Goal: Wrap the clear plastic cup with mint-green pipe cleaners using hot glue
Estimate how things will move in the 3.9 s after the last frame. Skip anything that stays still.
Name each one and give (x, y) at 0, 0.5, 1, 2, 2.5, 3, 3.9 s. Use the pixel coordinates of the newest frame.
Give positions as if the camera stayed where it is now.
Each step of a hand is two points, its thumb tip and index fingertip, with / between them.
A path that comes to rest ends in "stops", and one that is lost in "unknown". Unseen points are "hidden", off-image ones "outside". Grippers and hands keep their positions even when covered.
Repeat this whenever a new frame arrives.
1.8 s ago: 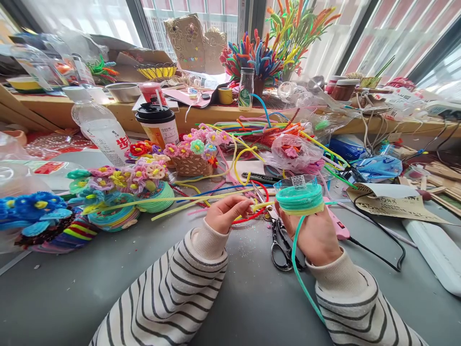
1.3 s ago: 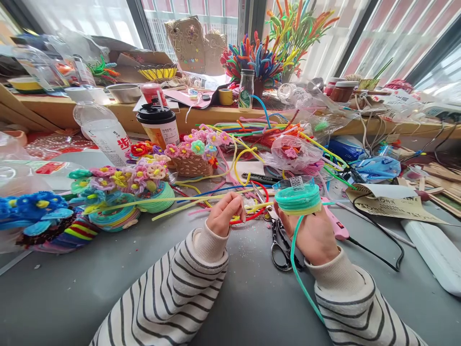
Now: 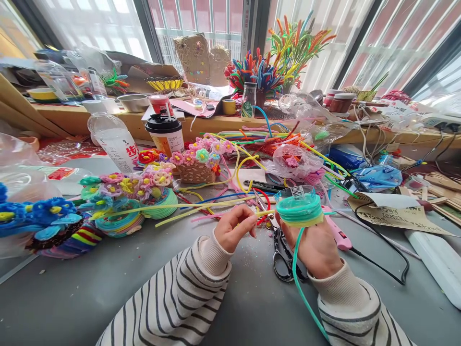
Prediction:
mint-green pipe cleaner: (297, 280) (295, 278) (293, 277) (292, 270) (293, 274) (292, 274) (292, 278)
left hand: (260, 217)/(253, 228) (255, 210)/(255, 240) (251, 208)/(249, 221) (256, 214)/(250, 208) (251, 208)/(248, 203) (253, 209)/(257, 214) (257, 215)/(253, 220)

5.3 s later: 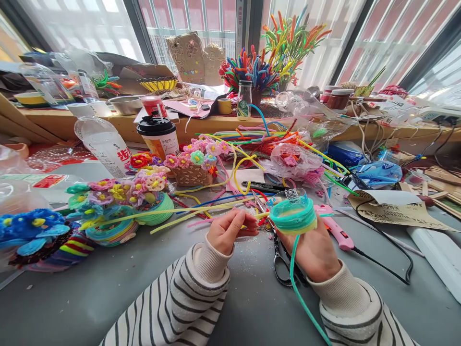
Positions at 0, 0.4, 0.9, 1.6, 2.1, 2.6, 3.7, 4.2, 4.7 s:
clear plastic cup wrapped in mint-green and yellow pipe cleaners: (293, 213) (293, 213) (293, 213) (292, 214) (289, 216) (265, 223) (256, 228) (256, 224) (248, 212)
mint-green pipe cleaner: (294, 284) (294, 284) (294, 284) (294, 283) (294, 285) (283, 289) (289, 293) (285, 291) (300, 211)
left hand: (249, 213)/(255, 221) (251, 214)/(252, 208) (251, 217)/(255, 209) (249, 214)/(258, 215) (246, 211)/(232, 192) (252, 226)/(253, 200) (277, 246)/(241, 194) (275, 238)/(253, 204) (231, 200)/(258, 204)
right hand: (304, 204)/(291, 202) (305, 204)/(292, 203) (306, 204)/(291, 201) (305, 204)/(291, 203) (308, 205)/(292, 203) (285, 218)/(278, 222) (276, 233)/(303, 248) (279, 230)/(301, 247) (291, 216)/(293, 211)

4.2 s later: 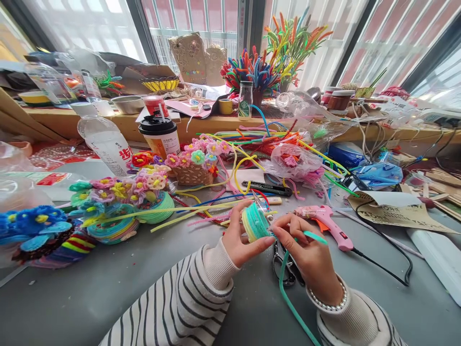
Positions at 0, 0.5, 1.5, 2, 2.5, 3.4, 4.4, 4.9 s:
clear plastic cup wrapped in mint-green and yellow pipe cleaners: (256, 223) (247, 211) (254, 216) (253, 217) (246, 213) (248, 214) (257, 227) (258, 236)
mint-green pipe cleaner: (283, 290) (299, 211) (275, 221) (273, 220) (270, 214) (270, 215) (324, 303) (321, 291)
left hand: (274, 237)/(253, 204) (231, 199)/(258, 204) (250, 214)/(256, 203) (254, 216)/(256, 204) (256, 224)/(240, 202) (259, 224)/(242, 205) (250, 226)/(271, 217) (237, 228)/(274, 225)
right hand: (278, 229)/(300, 246) (290, 216)/(292, 211) (280, 226)/(276, 226) (278, 225)/(276, 220) (271, 219)/(272, 225) (270, 221)/(273, 225) (282, 237)/(287, 236) (287, 238)/(292, 238)

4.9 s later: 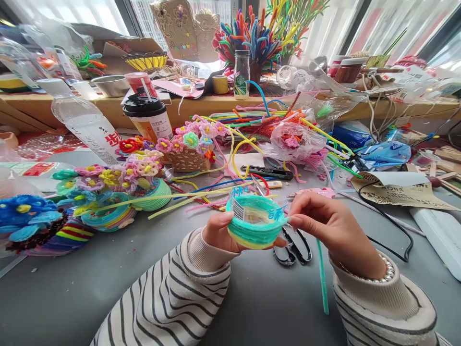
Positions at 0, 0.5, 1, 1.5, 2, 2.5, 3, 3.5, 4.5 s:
clear plastic cup wrapped in mint-green and yellow pipe cleaners: (256, 220) (264, 261) (269, 255) (267, 224) (259, 210) (248, 202) (247, 202) stops
mint-green pipe cleaner: (322, 272) (321, 267) (323, 265) (277, 204) (271, 202) (266, 214) stops
left hand: (232, 213)/(273, 208) (244, 286)/(281, 240) (256, 297)/(274, 235) (263, 243)/(272, 204) (258, 225)/(258, 191) (261, 219)/(238, 180) (256, 217)/(244, 180) (256, 215)/(237, 181) (256, 208)/(247, 193)
right hand: (286, 221)/(292, 221) (291, 235)/(293, 230) (280, 218)/(285, 215) (286, 203)/(284, 203) (287, 214)/(280, 213) (277, 225)/(270, 219) (275, 227)/(258, 207) (274, 227)/(262, 212) (274, 223)/(265, 211)

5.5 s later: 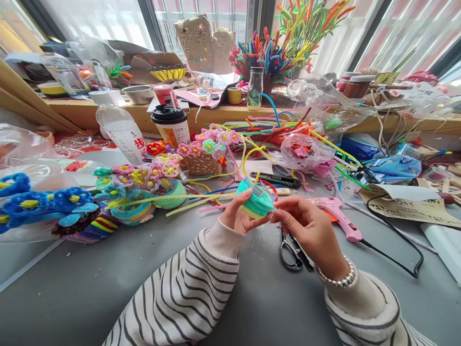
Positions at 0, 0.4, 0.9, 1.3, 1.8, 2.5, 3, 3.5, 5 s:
clear plastic cup wrapped in mint-green and yellow pipe cleaners: (256, 199) (259, 177) (264, 185) (268, 190) (275, 198) (271, 191) (261, 184) (246, 173) (244, 174)
mint-green pipe cleaner: (272, 208) (273, 183) (272, 190) (276, 194) (284, 205) (282, 198) (293, 177) (317, 148) (271, 168)
pink hot glue gun: (334, 210) (334, 210) (334, 210) (334, 210) (334, 210) (334, 210) (334, 210) hidden (323, 204)
left hand: (252, 190)/(262, 192) (249, 162)/(267, 167) (258, 168)/(279, 185) (258, 172)/(284, 198) (261, 176)/(299, 222) (257, 176)/(288, 194) (259, 174)/(265, 172) (243, 167)/(247, 164) (234, 166)/(245, 164)
right hand: (276, 213)/(273, 209) (267, 182)/(273, 175) (268, 192)/(278, 195) (271, 190)/(289, 195) (272, 200)/(287, 206) (273, 200)/(281, 200) (291, 159)/(288, 176) (272, 177)/(270, 180) (317, 210)/(324, 212)

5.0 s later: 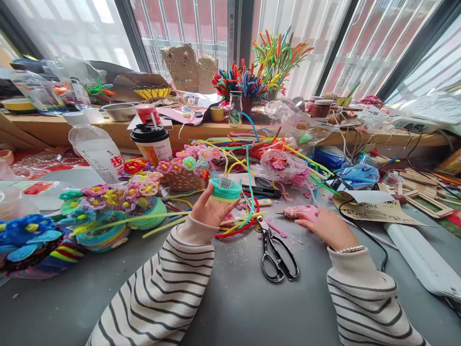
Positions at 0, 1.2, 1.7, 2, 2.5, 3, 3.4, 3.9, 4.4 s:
clear plastic cup wrapped in mint-green and yellow pipe cleaners: (225, 189) (243, 206) stops
mint-green pipe cleaner: (250, 183) (247, 170) stops
pink hot glue gun: (303, 212) (301, 197) (303, 198) (303, 199) (306, 198) stops
left hand: (214, 182)/(225, 179) (248, 208)/(249, 198) (247, 207)/(248, 199) (246, 207)/(248, 198) (246, 207)/(247, 198) (246, 205)/(247, 196) (245, 206)/(247, 196) (244, 205)/(247, 194) (244, 205)/(246, 192)
right hand: (296, 220)/(304, 221) (288, 209)/(306, 199) (288, 210)/(307, 201) (289, 209)/(307, 203) (291, 210)/(308, 203) (293, 210)/(310, 203) (294, 209)/(312, 204) stops

